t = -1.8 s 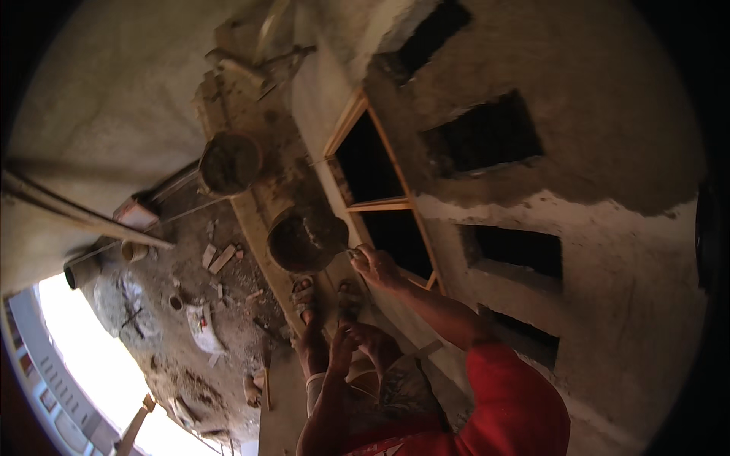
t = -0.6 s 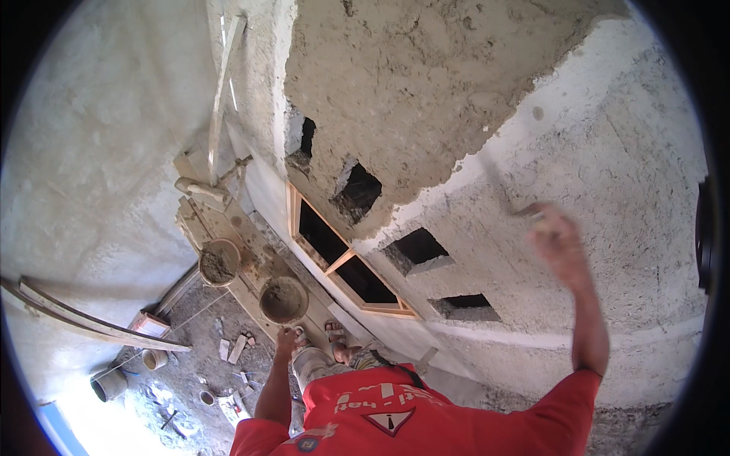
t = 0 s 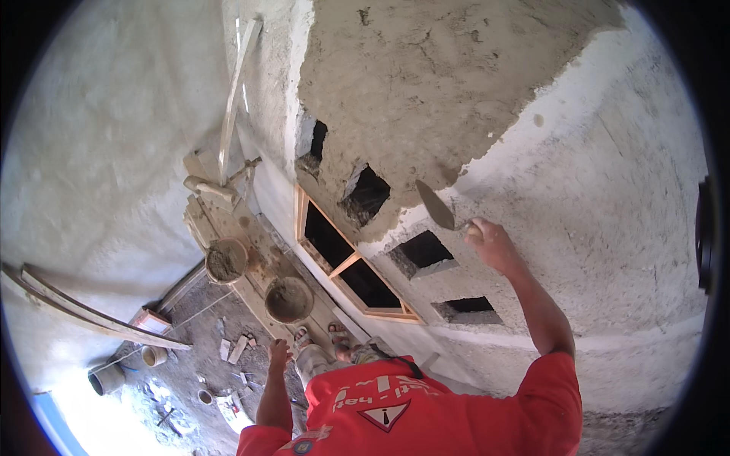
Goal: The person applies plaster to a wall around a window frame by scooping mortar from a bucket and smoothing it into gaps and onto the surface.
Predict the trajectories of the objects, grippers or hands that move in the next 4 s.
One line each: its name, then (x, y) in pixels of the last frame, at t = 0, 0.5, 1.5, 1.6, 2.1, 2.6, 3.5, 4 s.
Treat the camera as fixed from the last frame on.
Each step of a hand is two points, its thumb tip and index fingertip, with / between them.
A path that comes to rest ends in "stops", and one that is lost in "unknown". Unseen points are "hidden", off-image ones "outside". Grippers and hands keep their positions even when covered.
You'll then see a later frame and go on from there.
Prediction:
metal trowel with wooden handle: (440, 212) (376, 322) (339, 304) (323, 300) (321, 304) (360, 280) (338, 289) (362, 254)
mortar bucket with dark interior: (290, 300) (290, 300) (284, 306) (291, 308) (302, 303) (314, 288) (331, 288) (305, 299)
left hand: (284, 339)/(285, 339) (318, 341)/(316, 338) (284, 326)/(280, 324) (287, 330)/(281, 327) (288, 327)/(279, 320) (294, 310)/(280, 297) (301, 310)/(291, 289) (280, 320)/(271, 302)
right hand: (470, 237)/(470, 221) (397, 333)/(396, 323) (360, 316)/(356, 307) (346, 311)/(340, 302) (347, 305)/(339, 297) (380, 288)/(383, 281) (365, 308)/(366, 297) (438, 283)/(436, 250)

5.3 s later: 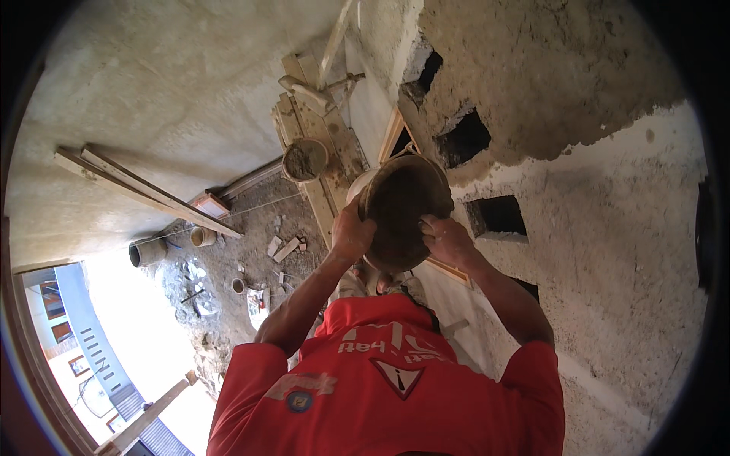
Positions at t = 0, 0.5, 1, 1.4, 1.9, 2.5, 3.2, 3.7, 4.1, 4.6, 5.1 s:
metal trowel with wooden handle: (408, 226) (416, 217) (399, 147) (653, 63) (438, 198) (414, 221) (451, 146) (526, 42) (524, 84) (421, 149) (410, 178)
mortar bucket with dark interior: (404, 213) (396, 215) (364, 216) (357, 223) (386, 211) (408, 212) (396, 198) (360, 183) (370, 171) (406, 159) (412, 156)
left hand: (370, 222)/(364, 193) (358, 229)/(353, 201) (333, 232)/(329, 207) (328, 233)/(321, 209) (354, 223)/(347, 197) (376, 220)/(370, 187) (363, 212)/(358, 184) (330, 198)/(325, 172) (338, 178)/(334, 157) (373, 161)/(376, 134) (376, 157)/(379, 136)
right hand: (426, 237)/(424, 220) (439, 248)/(443, 227) (490, 192)/(487, 152) (650, 88)/(653, 87) (479, 221)/(473, 206) (441, 252)/(443, 232) (501, 192)/(507, 159) (535, 51)/(535, 42) (546, 131)/(545, 117) (436, 180)/(437, 172) (432, 196)/(432, 189)

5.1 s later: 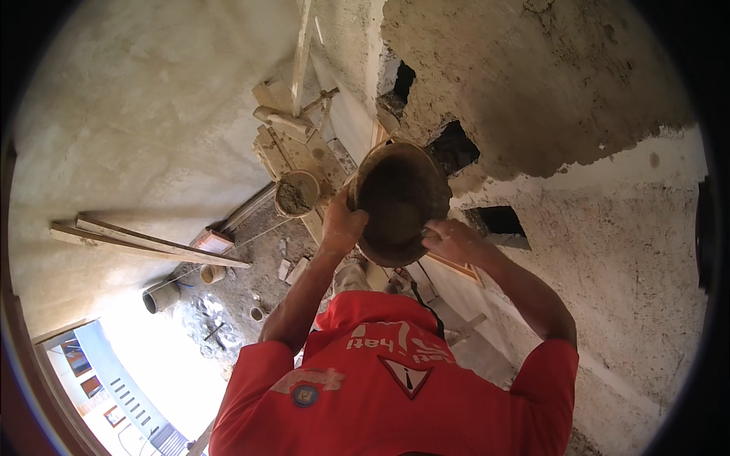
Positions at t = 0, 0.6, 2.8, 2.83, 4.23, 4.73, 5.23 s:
metal trowel with wooden handle: (401, 223) (415, 222) (417, 203) (415, 206) (491, 108) (513, 203) (465, 242)
mortar bucket with dark interior: (399, 204) (402, 202) (399, 183) (400, 184) (367, 208) (411, 221) (467, 231)
left hand: (363, 215)/(362, 186) (365, 213)/(361, 183) (362, 193)/(359, 158) (363, 194)/(361, 158) (335, 227)/(328, 196) (375, 233)/(369, 200) (432, 236)/(429, 199)
right hand: (427, 240)/(425, 229) (438, 240)/(438, 227) (444, 226)/(442, 216) (442, 227)/(440, 217) (580, 161)/(564, 142) (558, 243)/(557, 218) (494, 260)/(489, 244)

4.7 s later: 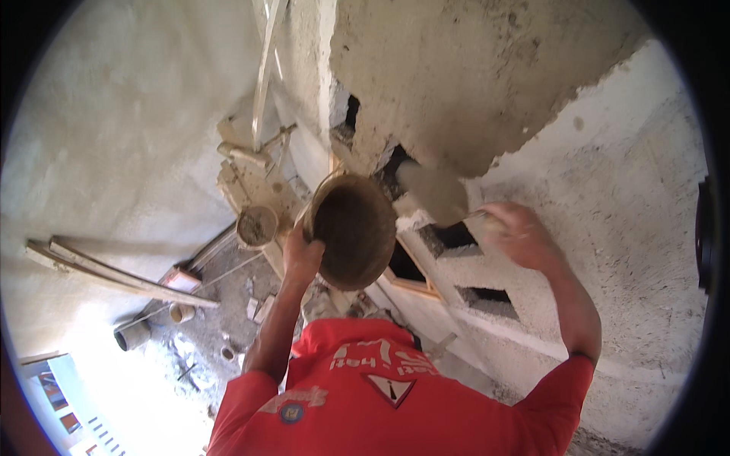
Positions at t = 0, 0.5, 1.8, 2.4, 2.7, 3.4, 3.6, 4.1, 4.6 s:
metal trowel with wooden handle: (440, 197) (407, 248) (252, 105) outside (314, 131) (305, 161) (312, 156) (301, 104) (273, 34)
mortar bucket with dark interior: (350, 231) (402, 233) (273, 186) (258, 181) (277, 154) (297, 136) (298, 137) (283, 134) (258, 147)
left hand: (316, 244)/(311, 215) (367, 240)/(363, 207) (251, 205)/(242, 188) (235, 196)/(230, 181) (253, 168)/(251, 152) (267, 145)/(271, 122) (265, 147)/(270, 126) (253, 146)/(255, 125) (233, 161)/(231, 143)
right hand: (491, 227)/(487, 205) (437, 262)/(431, 248) (306, 111)/(305, 86) outside (349, 132)/(342, 119) (323, 175)/(322, 158) (333, 182)/(337, 166) (335, 125)/(339, 108) (311, 18)/(319, 17)

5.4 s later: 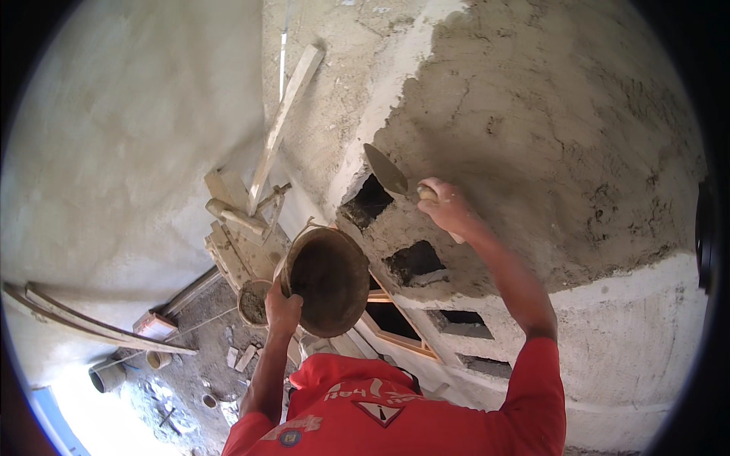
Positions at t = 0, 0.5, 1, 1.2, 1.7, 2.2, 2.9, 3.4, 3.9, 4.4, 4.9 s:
metal trowel with wooden handle: (391, 174) (377, 259) (355, 294) (352, 297) (378, 269) (399, 278) (471, 322) (468, 342) (483, 362) (453, 366) (453, 348)
mortar bucket with dark interior: (325, 282) (332, 273) (359, 274) (360, 279) (359, 271) (332, 280) (411, 320) (469, 354) (476, 356) (474, 363) (463, 355)
left hand: (297, 301)/(287, 274) (302, 285)/(293, 251) (329, 282)/(323, 246) (331, 286)/(326, 253) (323, 283)/(322, 249) (298, 292)/(290, 259) (381, 333)/(376, 300) (446, 356)/(449, 326) (454, 359)/(457, 331) (455, 364)/(457, 333) (438, 360)/(440, 329)
right hand: (423, 205)/(424, 186) (413, 280)/(407, 265) (382, 310)/(379, 296) (374, 318)/(374, 303) (408, 301)/(411, 284) (502, 309)/(496, 267) (502, 336)/(497, 318) (485, 364)/(483, 349) (505, 375)/(505, 367) (471, 380)/(470, 369) (473, 368)/(477, 358)

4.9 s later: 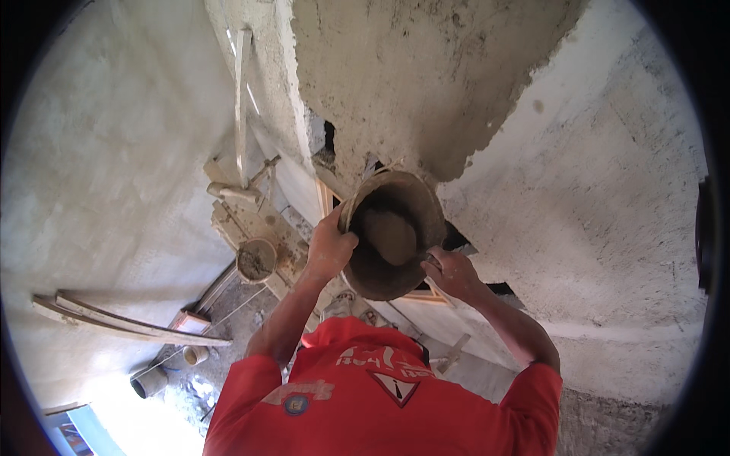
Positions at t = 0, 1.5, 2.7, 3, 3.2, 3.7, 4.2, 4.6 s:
metal trowel with wooden handle: (395, 239) (472, 262) (446, 266) (453, 241) (439, 258) (637, 48) (451, 255) (431, 290)
mortar bucket with dark interior: (391, 235) (422, 281) (441, 273) (403, 259) (375, 269) (359, 279) (416, 269) (433, 271)
left hand: (353, 236)/(354, 204) (388, 295)/(379, 261) (401, 286)/(395, 252) (370, 280)/(358, 247) (342, 286)/(328, 254) (328, 299)/(313, 273) (379, 281)/(371, 246) (401, 276)/(396, 240)
right hand: (425, 264)/(431, 254) (517, 278)/(509, 261) (478, 286)/(481, 268) (506, 270)/(506, 244) (537, 280)/(530, 236) (649, 119)/(639, 105) (488, 267)/(486, 261) (460, 299)/(455, 285)

